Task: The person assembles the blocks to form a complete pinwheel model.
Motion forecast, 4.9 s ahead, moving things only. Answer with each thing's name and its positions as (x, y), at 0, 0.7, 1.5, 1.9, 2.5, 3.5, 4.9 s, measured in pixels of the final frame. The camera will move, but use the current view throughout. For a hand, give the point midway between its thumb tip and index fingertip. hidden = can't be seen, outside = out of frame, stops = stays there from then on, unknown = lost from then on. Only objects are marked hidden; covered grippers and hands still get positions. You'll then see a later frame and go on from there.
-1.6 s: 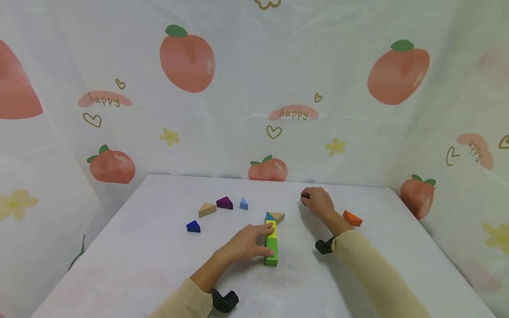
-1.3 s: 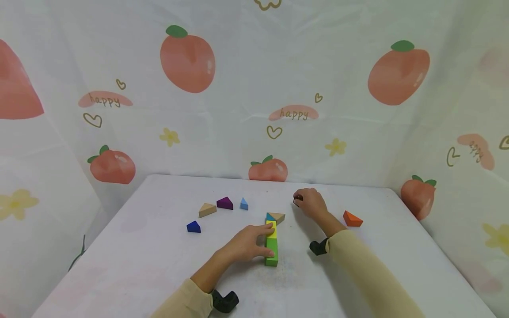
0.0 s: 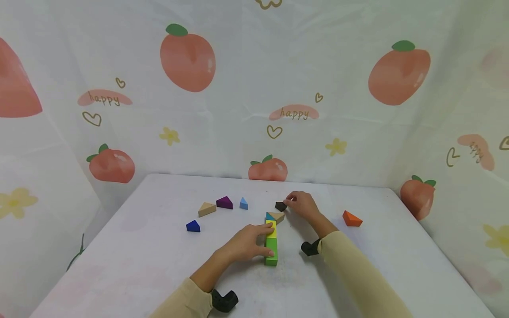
right hand: (283, 203) (275, 205) (271, 208) (271, 207) (287, 199) (332, 195) (345, 220)

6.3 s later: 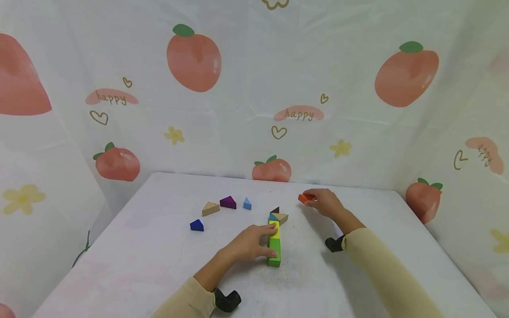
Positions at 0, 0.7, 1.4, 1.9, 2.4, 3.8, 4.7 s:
orange triangular block: (305, 199) (288, 201) (283, 202) (283, 203) (279, 204) (274, 204) (274, 205)
right hand: (303, 201) (285, 203) (279, 204) (287, 197) (283, 199) (272, 199) (274, 200)

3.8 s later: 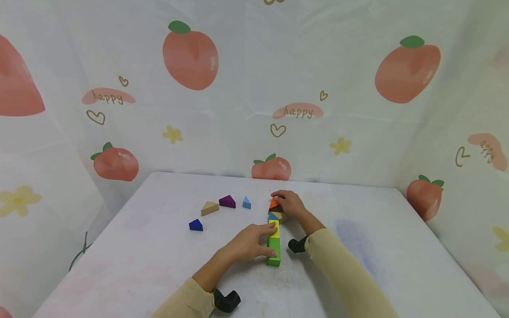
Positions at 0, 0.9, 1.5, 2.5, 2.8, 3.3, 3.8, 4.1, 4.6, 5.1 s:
right hand: (271, 198) (274, 199) (275, 206) (273, 204) (272, 204) (273, 203) (282, 204) (282, 218) (275, 234) (274, 236)

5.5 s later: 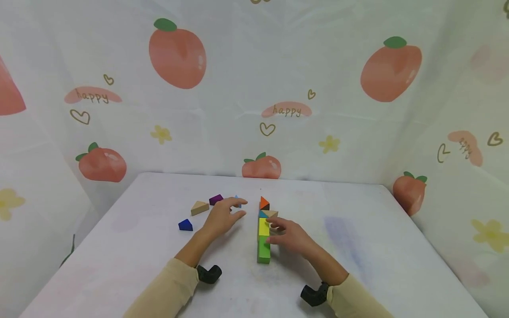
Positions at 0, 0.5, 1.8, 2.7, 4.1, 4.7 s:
light blue triangular block: (237, 202) (236, 201) (237, 201) (240, 204) (255, 205) (256, 207)
left hand: (244, 208) (239, 201) (234, 202) (238, 204) (250, 206) (252, 205)

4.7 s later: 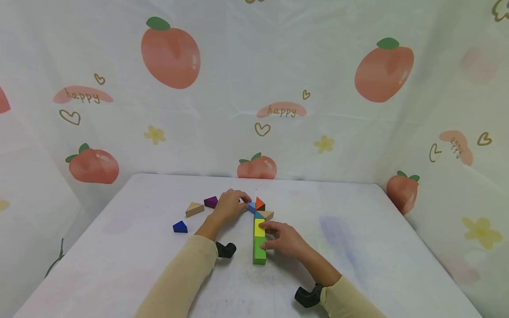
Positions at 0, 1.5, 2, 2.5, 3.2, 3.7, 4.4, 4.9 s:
purple triangular block: (211, 202) hidden (214, 201) (217, 200) (229, 198) (240, 204) (245, 208) (247, 208)
left hand: (247, 205) (227, 199) (215, 202) (216, 201) (227, 198) (238, 205) (244, 208) (246, 207)

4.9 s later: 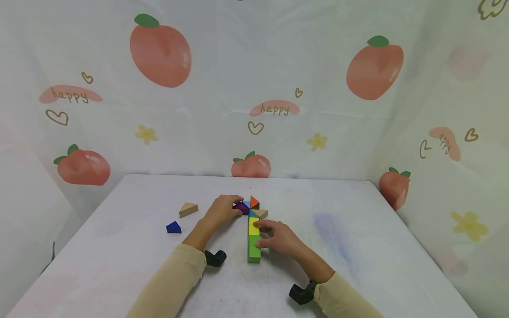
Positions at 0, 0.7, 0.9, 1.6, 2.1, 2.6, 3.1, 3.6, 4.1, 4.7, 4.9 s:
dark blue triangular block: (173, 228) (173, 228) (173, 228) (173, 228) (173, 228) (173, 228) (173, 228) (177, 228) (192, 221) (215, 210) (222, 211)
left hand: (240, 207) (242, 206) (241, 205) (224, 199) (207, 210) (191, 228) (179, 232) (172, 232) (187, 223) (210, 214) (218, 214)

